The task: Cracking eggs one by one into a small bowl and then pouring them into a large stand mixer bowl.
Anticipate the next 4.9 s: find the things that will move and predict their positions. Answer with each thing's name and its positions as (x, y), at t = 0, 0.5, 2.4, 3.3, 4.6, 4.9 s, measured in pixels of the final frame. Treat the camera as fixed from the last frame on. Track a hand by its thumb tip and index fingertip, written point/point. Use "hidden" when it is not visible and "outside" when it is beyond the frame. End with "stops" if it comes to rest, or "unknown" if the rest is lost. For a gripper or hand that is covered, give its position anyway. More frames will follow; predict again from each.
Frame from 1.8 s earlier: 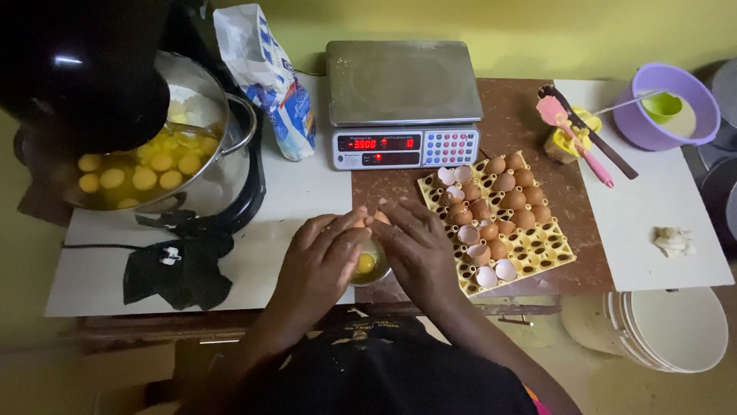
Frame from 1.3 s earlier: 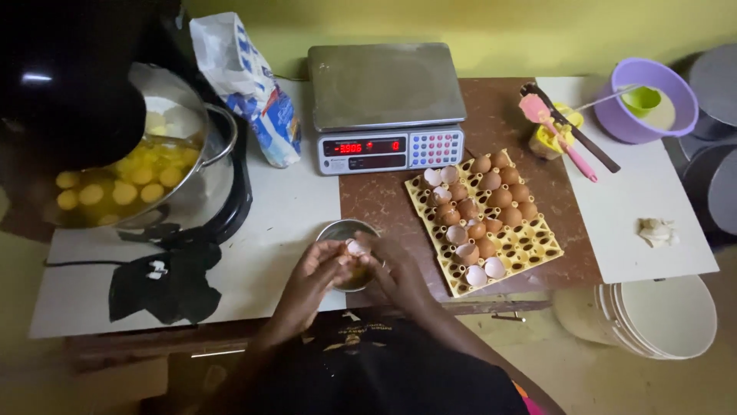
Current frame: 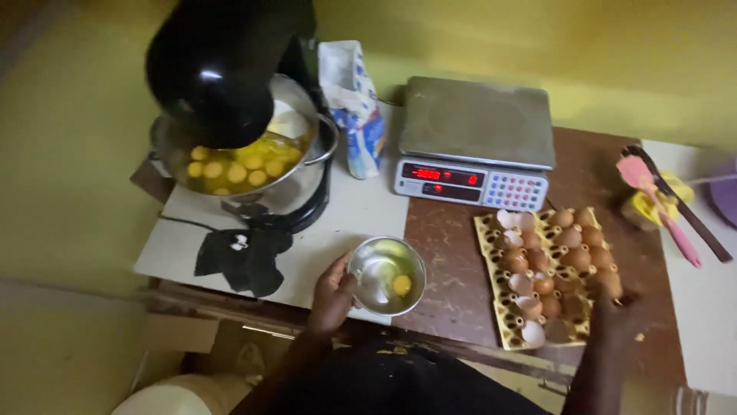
small steel bowl: (386, 276) (123, 192) (274, 275) (409, 276) stops
brown egg: (606, 285) (621, 302) (505, 285) (458, 279) (414, 261) (410, 261)
left hand: (353, 274)/(354, 250) (80, 219)/(63, 170) (254, 290)/(252, 280) (388, 277)/(392, 256) (398, 278)/(408, 264) (396, 276)/(408, 266)
right hand: (600, 279)/(618, 288) (610, 293)/(614, 287) (506, 296)/(505, 279) (453, 288)/(459, 267) (425, 284)/(413, 265) (424, 289)/(417, 262)

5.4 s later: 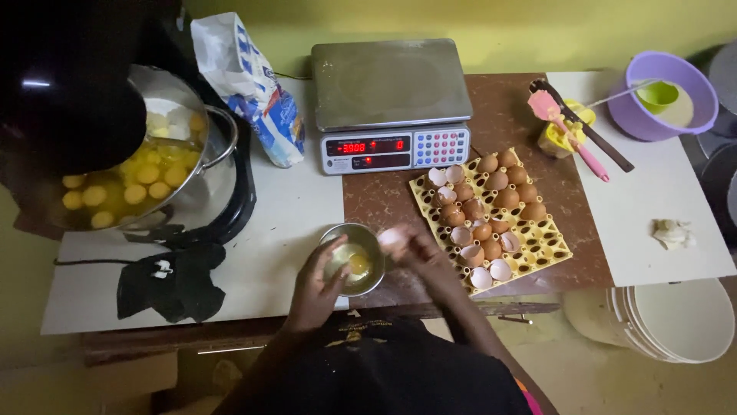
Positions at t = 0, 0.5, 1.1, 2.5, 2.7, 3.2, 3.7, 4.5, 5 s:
small steel bowl: (350, 259) (350, 259) (338, 262) outside outside outside (93, 291) (353, 258) (353, 263)
brown egg: (393, 239) (491, 205) stops
brown egg: (533, 212) (531, 211) (518, 206) (511, 228) (504, 228) (430, 237) (432, 261) (414, 250) (350, 257)
left hand: (350, 266)/(344, 240) (310, 274)/(305, 255) (308, 269)/(300, 246) outside outside outside (91, 309)/(86, 300) (319, 276)/(299, 257) (353, 263)/(348, 241)
right hand: (392, 255)/(397, 232) (520, 207)/(537, 198) (514, 215)/(530, 197) (506, 230)/(518, 213) (499, 233)/(512, 218) (432, 248)/(440, 219) (434, 266)/(433, 258) (422, 266)/(409, 244) (360, 257)/(356, 238)

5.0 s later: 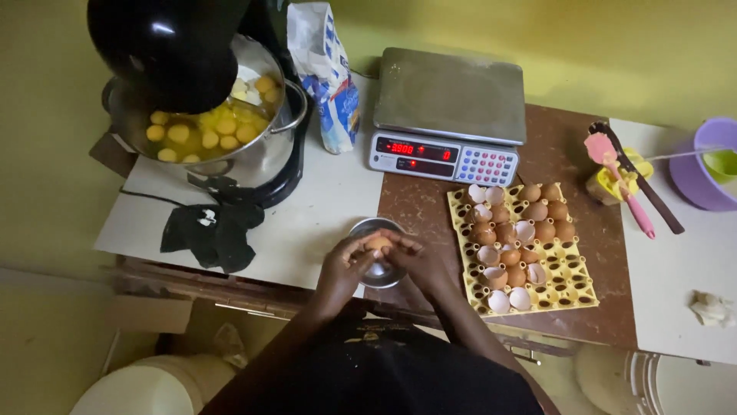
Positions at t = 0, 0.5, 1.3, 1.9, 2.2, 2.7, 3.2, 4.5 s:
small steel bowl: (379, 254) (379, 254) (379, 254) (379, 254) (379, 254) (365, 257) (188, 220) (24, 17)
brown egg: (379, 244) (376, 246) (383, 236) (460, 251) (532, 273) hidden hidden hidden
brown egg: (545, 231) (545, 231) (545, 231) (545, 231) (545, 231) (542, 233) (547, 230) (552, 244)
left hand: (378, 253)/(378, 232) (371, 260)/(377, 241) (369, 255)/(384, 245) (379, 260)/(373, 246) (349, 263)/(335, 242) (336, 253)/(338, 232) (146, 237)/(141, 207) (46, 57)/outside
right hand: (385, 250)/(386, 232) (383, 253)/(381, 237) (399, 255)/(390, 240) (444, 258)/(457, 246) (527, 283)/(542, 265) (535, 219)/(533, 212) (553, 240)/(550, 220) (537, 256)/(560, 229)

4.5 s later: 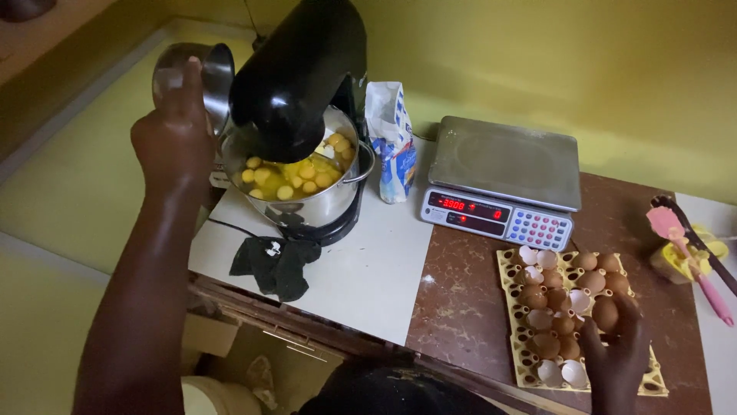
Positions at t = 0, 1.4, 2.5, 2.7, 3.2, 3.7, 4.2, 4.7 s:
small steel bowl: (193, 90) (399, 309) (423, 296) stops
brown egg: (606, 312) (485, 322) (427, 290) (423, 291) (422, 284) (429, 285) (519, 303) hidden
left hand: (194, 114)/(191, 61) (372, 310)/(369, 285) (429, 300)/(431, 277) (424, 301)/(429, 277) (410, 301)/(425, 291) (416, 305)/(425, 291) (424, 305)/(420, 291) (388, 299)/(379, 279)
right hand: (589, 323)/(615, 297) (475, 332)/(492, 310) (429, 300)/(435, 279) (424, 301)/(431, 277) (440, 308)/(432, 289) (443, 303)/(446, 291) (506, 304)/(528, 298) (629, 306)/(650, 297)

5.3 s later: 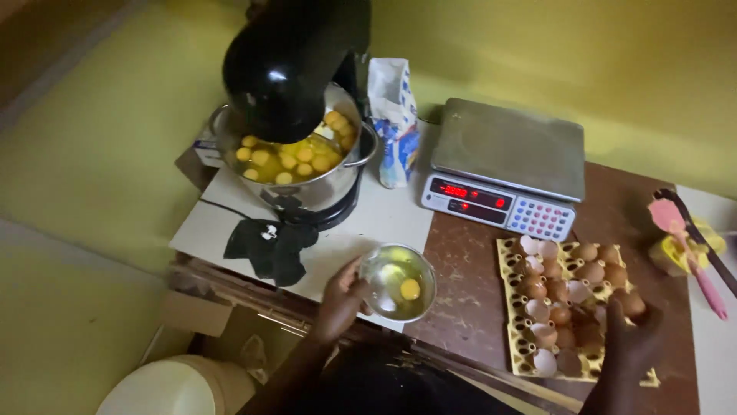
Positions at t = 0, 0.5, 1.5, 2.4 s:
small steel bowl: (396, 282) (206, 175) (186, 62) (183, 190)
brown egg: (628, 303) (649, 319) (667, 309) (551, 293)
left hand: (371, 277)/(369, 255) (173, 187)/(155, 149) (186, 84)/(191, 45) (159, 215)/(159, 204)
right hand: (614, 302)/(636, 303) (629, 309)/(625, 307) (634, 306)/(630, 286) (538, 311)/(548, 287)

